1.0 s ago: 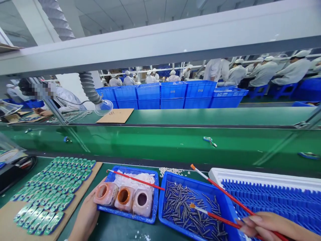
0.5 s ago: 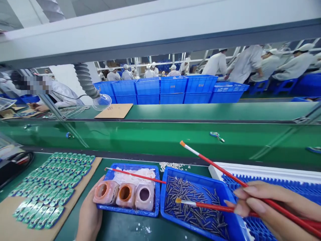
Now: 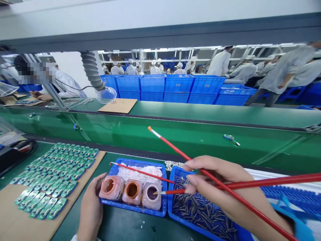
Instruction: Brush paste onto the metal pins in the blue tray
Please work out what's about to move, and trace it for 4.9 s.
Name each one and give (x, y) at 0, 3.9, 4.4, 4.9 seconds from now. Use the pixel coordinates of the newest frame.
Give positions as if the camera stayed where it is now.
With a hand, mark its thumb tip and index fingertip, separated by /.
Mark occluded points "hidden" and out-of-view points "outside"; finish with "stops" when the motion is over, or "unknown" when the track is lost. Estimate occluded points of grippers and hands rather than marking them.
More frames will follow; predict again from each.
pair of red paintbrushes: (221, 186) (200, 204) (272, 193) (295, 186)
small green circuit board with blue casing: hidden (67, 152) (133, 229) (139, 224)
left hand: (101, 176)/(106, 173) (62, 157)/(70, 140) outside/(133, 190) outside/(157, 217)
right hand: (194, 175)/(186, 170) (187, 192)/(179, 192) (275, 179)/(270, 164) (307, 174)/(309, 163)

